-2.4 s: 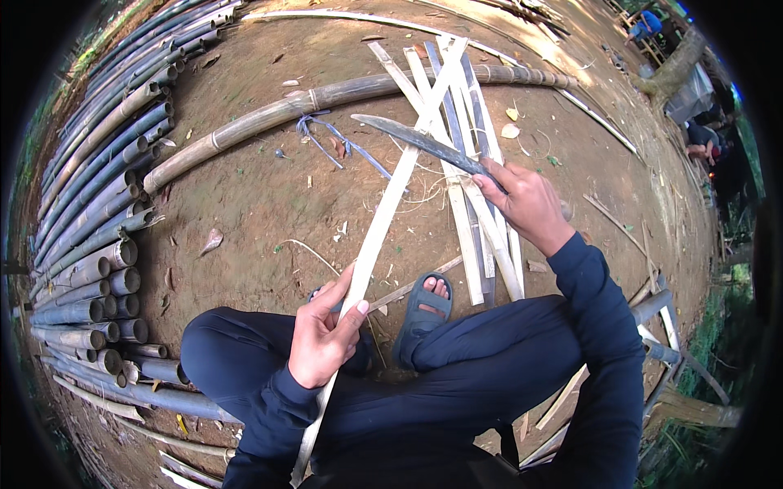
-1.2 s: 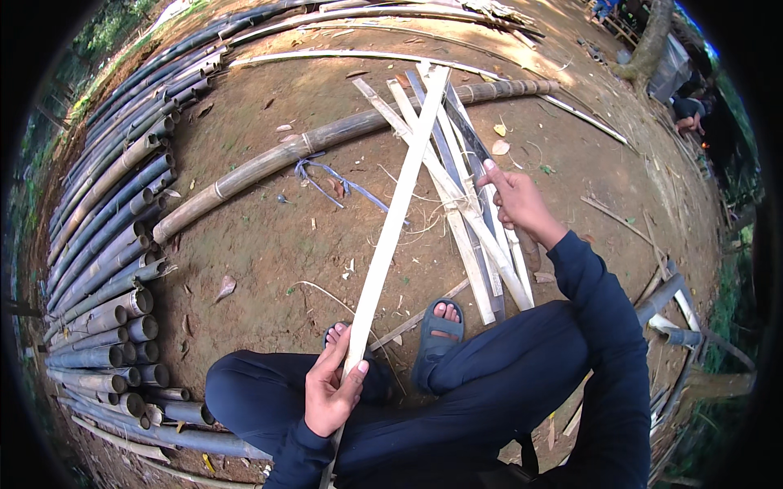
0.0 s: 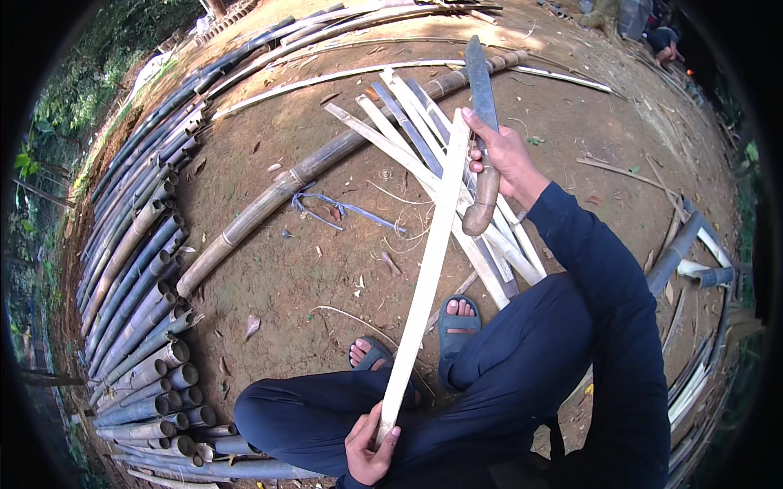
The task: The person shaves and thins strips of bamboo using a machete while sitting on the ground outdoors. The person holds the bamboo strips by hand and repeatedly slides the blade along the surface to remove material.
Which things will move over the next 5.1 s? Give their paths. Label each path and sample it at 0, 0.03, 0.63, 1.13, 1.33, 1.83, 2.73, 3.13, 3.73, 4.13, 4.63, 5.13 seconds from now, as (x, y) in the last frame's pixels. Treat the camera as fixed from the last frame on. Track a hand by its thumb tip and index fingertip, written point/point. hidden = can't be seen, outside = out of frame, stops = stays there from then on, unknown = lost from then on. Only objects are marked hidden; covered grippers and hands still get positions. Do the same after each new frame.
machete with wooden handle: (487, 128) (487, 127) (499, 136) (459, 171) (434, 208) (453, 173) (441, 170) (386, 254) (413, 183) (439, 164) (395, 266) (399, 229)
pale bamboo strip with dark back: (420, 312) (419, 311) (416, 309) (326, 277) (307, 260) (405, 297) (374, 317) (374, 327) (389, 332) (393, 335) (372, 324) (380, 327)
left hand: (396, 429)/(382, 402) (396, 429)/(383, 402) (393, 427)/(381, 400) (356, 404)/(350, 380) (338, 391)/(338, 372) (377, 413)/(401, 398) (370, 324)/(393, 342) (373, 332)/(385, 345) (392, 343)/(397, 354) (393, 349)/(399, 359) (370, 333)/(381, 345) (382, 339)/(385, 345)
right hand: (466, 113)/(464, 131) (466, 114)/(465, 132) (464, 130)/(471, 141) (431, 183)/(436, 186) (411, 232)/(426, 233) (424, 158)/(429, 173) (436, 165)/(432, 179) (403, 267)/(402, 236) (431, 196)/(438, 178) (449, 173)/(463, 166) (408, 281)/(410, 246) (420, 241)/(419, 212)

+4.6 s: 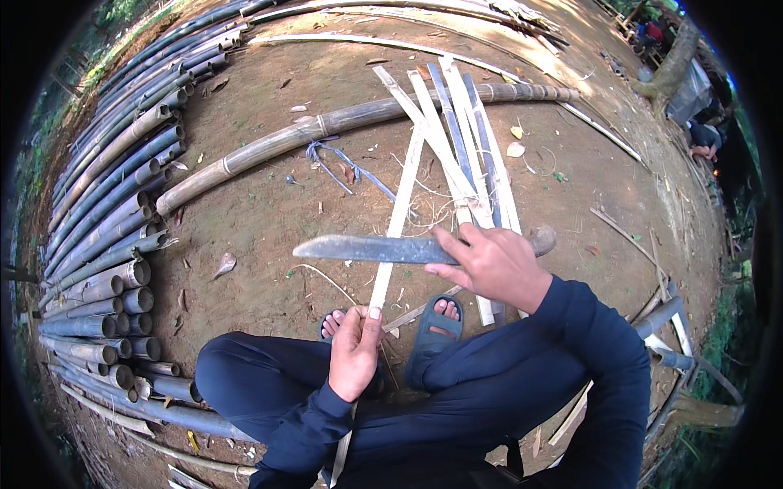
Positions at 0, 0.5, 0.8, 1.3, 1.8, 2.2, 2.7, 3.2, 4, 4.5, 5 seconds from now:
machete with wooden handle: (426, 251) (440, 215) (463, 189) (493, 154) (418, 280) (448, 211) (457, 185) (458, 189) (479, 165) (471, 159) (514, 157)
pale bamboo strip with dark back: (377, 303) (385, 309) (384, 315) (399, 316) (374, 312) (382, 310) (380, 315) (385, 316) (384, 313) (396, 313) (367, 300)
left hand: (373, 312)/(379, 327) (386, 323)/(385, 328) (384, 329)/(383, 336) (397, 333)/(392, 337) (378, 317)/(382, 325) (386, 322)/(389, 329) (385, 323)/(388, 330) (387, 332)/(390, 337) (386, 324)/(388, 339) (393, 331)/(393, 347) (369, 290)/(378, 321)
right hand: (436, 270)/(447, 236) (458, 234)/(466, 205) (474, 207)/(486, 184) (508, 174)/(509, 171) (421, 299)/(443, 268) (452, 227)/(480, 213) (467, 199)/(491, 192) (467, 208)/(488, 204) (494, 180)/(510, 198) (449, 164)/(454, 182) (489, 156)/(495, 177)

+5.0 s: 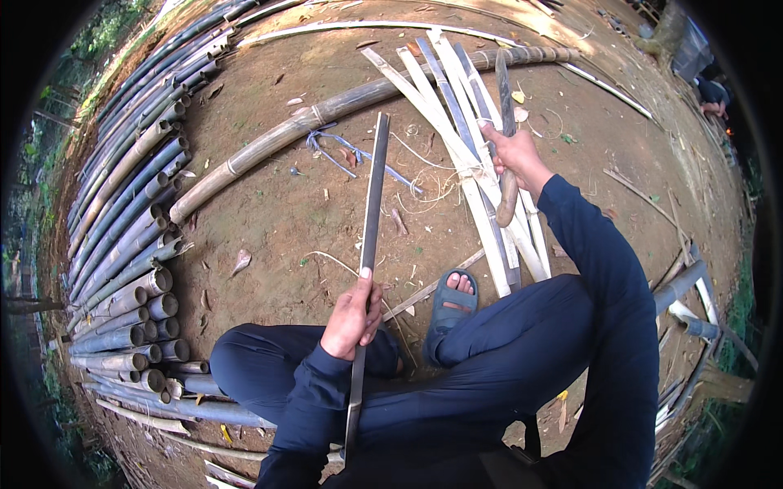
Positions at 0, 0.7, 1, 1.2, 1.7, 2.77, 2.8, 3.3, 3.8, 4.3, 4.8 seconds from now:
machete with wooden handle: (508, 122) (387, 164) (394, 155) (401, 163) (366, 219) (372, 224) (383, 218) (442, 217) (498, 221) (461, 246) (452, 226)
pale bamboo strip with dark back: (366, 281) (168, 144) (142, 111) (179, 128) (221, 261) (262, 263) (260, 263) (242, 271) (252, 214) (307, 157) (357, 163)
pale bamboo strip: (466, 155) (466, 155) (466, 155) (466, 155) (466, 155) (466, 155) (466, 155) (466, 155) (466, 155) (466, 155) (447, 75)
right hand: (480, 123)/(491, 145) (372, 185)/(381, 200) (391, 170)/(391, 190) (396, 174)/(410, 193) (368, 230)/(390, 243) (381, 234)/(397, 255) (389, 226)/(407, 250) (442, 226)/(461, 239) (513, 240)/(512, 233) (457, 266)/(466, 246) (495, 223)/(509, 203)

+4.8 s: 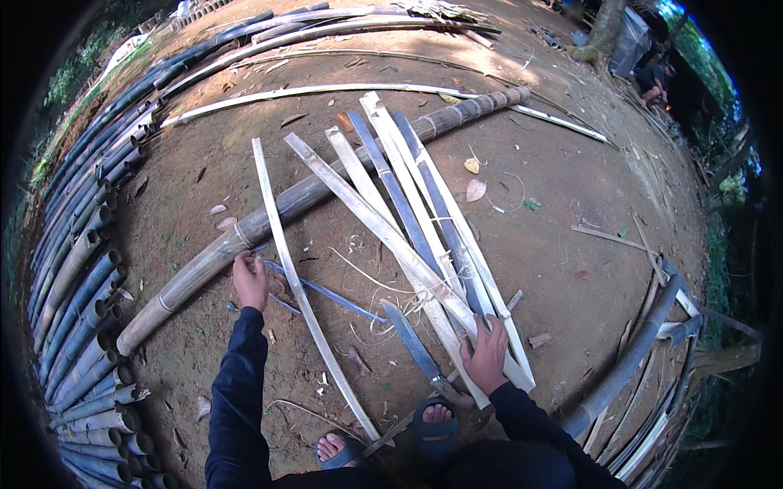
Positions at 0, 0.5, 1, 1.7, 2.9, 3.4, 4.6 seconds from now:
pale bamboo strip with dark back: (297, 291) (309, 308) (303, 305) stops
pale bamboo strip: (405, 253) (396, 245) (381, 279) (330, 307) (168, 315) (172, 367) (176, 371)
thick tan bamboo strip with node: (404, 253) (404, 253) (404, 253) (404, 253) (408, 243) (401, 228) (341, 292)
left hand: (260, 259)/(249, 255) (346, 366)/(326, 357) (329, 365)/(310, 359) (365, 403)/(367, 407) (224, 424)/(228, 429) (222, 437)/(224, 442) (337, 411)/(347, 435)
right hand: (467, 342)/(480, 317) (472, 337)/(483, 315) (417, 342)/(424, 332) (375, 359)/(376, 355) (451, 347)/(453, 332) (435, 331)/(444, 323) (374, 344)/(381, 343)

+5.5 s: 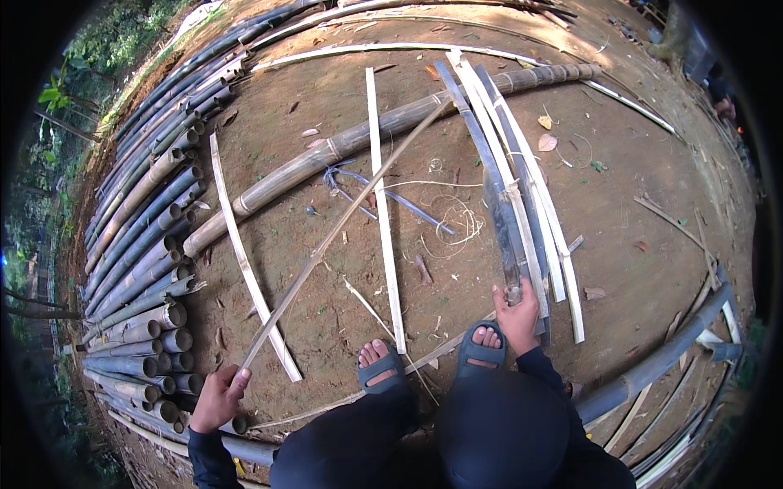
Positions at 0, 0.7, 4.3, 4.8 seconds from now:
machete with wooden handle: (505, 251) (374, 263) (475, 278) (476, 279)
thick tan bamboo strip with node: (318, 256) (328, 349) hidden (247, 194)
left hand: (249, 370)/(240, 391) (219, 425)/(238, 463) unknown
right hand: (493, 290)/(511, 279) (383, 294)/(389, 266) (482, 290)/(491, 296) (483, 292)/(493, 298)

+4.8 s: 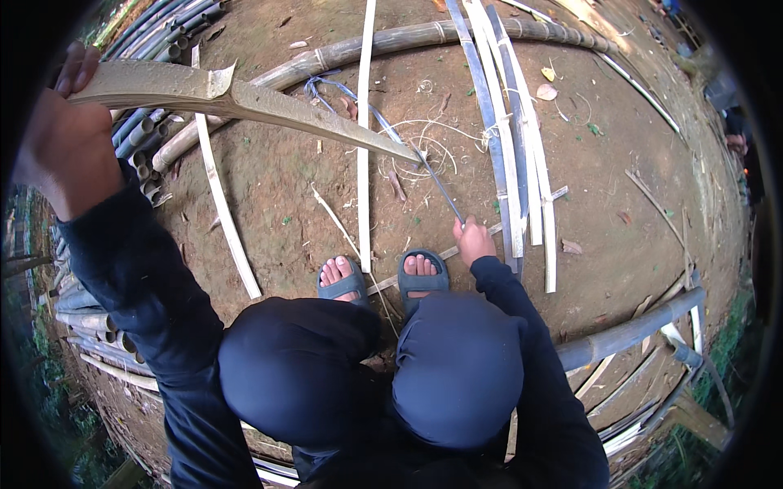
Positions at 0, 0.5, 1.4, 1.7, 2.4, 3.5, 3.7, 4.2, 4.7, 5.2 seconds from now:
machete with wooden handle: (453, 205) (452, 206) (461, 197) (453, 204) (450, 209) (667, 52) (452, 94) (463, 96) (477, 102) (481, 103)
thick tan bamboo strip with node: (220, 89) (214, 98) (206, 113) (207, 120) (200, 178) hidden hidden hidden hidden hidden
right hand: (458, 221)/(467, 229) (459, 213)/(469, 225) (464, 214)/(467, 225) (463, 213)/(471, 229) (451, 225)/(461, 238) (569, 148)/(547, 145) (475, 136)/(484, 149) (474, 127)/(480, 147) (488, 154)/(494, 172) (504, 147)/(511, 171)

